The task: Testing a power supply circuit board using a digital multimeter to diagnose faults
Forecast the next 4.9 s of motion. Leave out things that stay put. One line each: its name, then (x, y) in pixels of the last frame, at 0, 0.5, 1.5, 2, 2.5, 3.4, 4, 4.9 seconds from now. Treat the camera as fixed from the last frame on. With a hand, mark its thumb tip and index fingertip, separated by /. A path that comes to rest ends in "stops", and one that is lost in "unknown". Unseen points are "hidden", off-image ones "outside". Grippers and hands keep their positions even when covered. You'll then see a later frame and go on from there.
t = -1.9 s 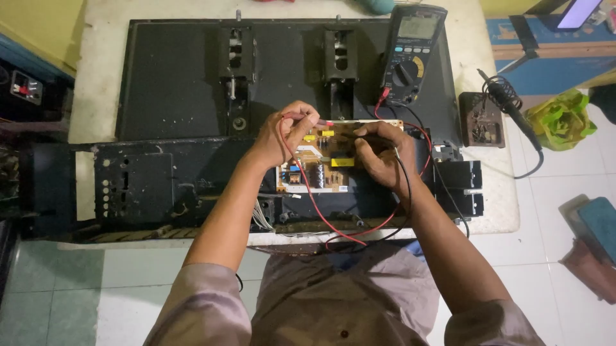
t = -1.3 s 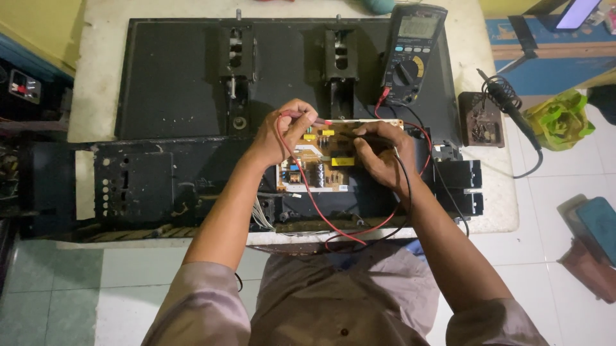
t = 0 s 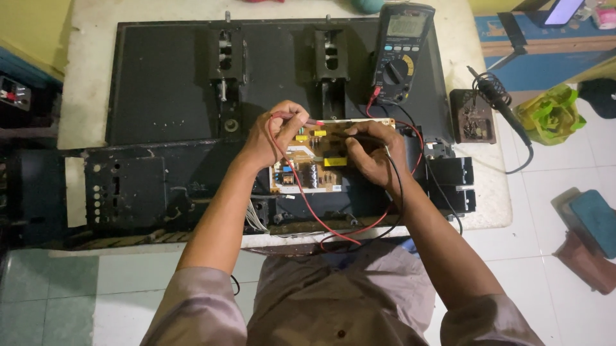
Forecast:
red multimeter probe: (304, 120) (303, 119) (302, 119) (301, 119) (301, 118) (280, 115) stops
black multimeter probe: (356, 136) (355, 135) (355, 136) (354, 136) (354, 134) (334, 135) stops
left hand: (308, 118)/(310, 121) (303, 116)/(306, 117) (304, 116)/(308, 120) (304, 115)/(306, 118) (301, 114)/(305, 118) (285, 108)/(287, 113) stops
right hand: (347, 143)/(347, 135) (346, 141)/(346, 133) (348, 141)/(347, 134) (348, 140)/(348, 133) (348, 140)/(347, 132) (322, 137)/(323, 128) stops

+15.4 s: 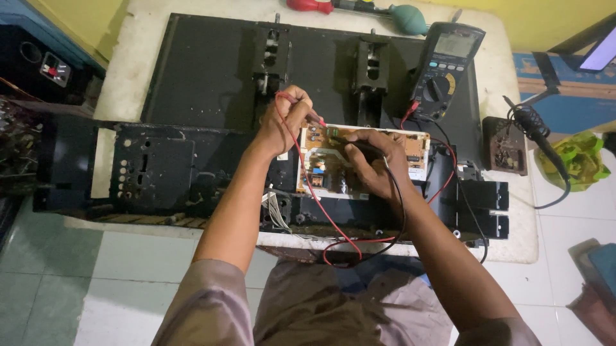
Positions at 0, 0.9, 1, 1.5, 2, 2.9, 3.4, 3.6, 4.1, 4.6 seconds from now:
red multimeter probe: (307, 112) (308, 114) (309, 114) (306, 113) (306, 111) (308, 118) (308, 119) (307, 119) (299, 98) (294, 115)
left hand: (314, 104)/(317, 110) (315, 106)/(317, 111) (317, 107)/(317, 112) (313, 106)/(313, 110) (311, 102)/(312, 106) (311, 110)/(314, 115) (315, 110)/(315, 115) (314, 111)/(314, 115) (301, 83)/(298, 90) (302, 111)/(291, 106)
right hand: (348, 149)/(348, 140) (344, 144)/(345, 135) (348, 140)/(347, 132) (342, 141)/(344, 131) (349, 139)/(349, 130) (344, 140)/(346, 133) (343, 142)/(345, 132) (344, 141)/(345, 132) (353, 137)/(353, 135) (346, 142)/(344, 133)

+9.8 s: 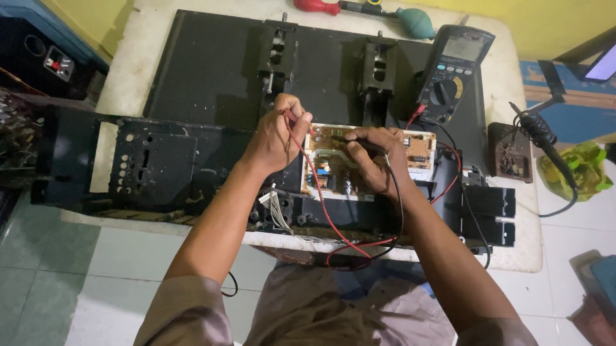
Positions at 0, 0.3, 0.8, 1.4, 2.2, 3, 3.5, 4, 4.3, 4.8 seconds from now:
left hand: (309, 115)/(299, 115) (309, 116)/(299, 115) (310, 115)/(299, 114) (308, 115)/(296, 115) (310, 118)/(299, 118) (319, 127)/(308, 125) (319, 126)/(305, 123) stops

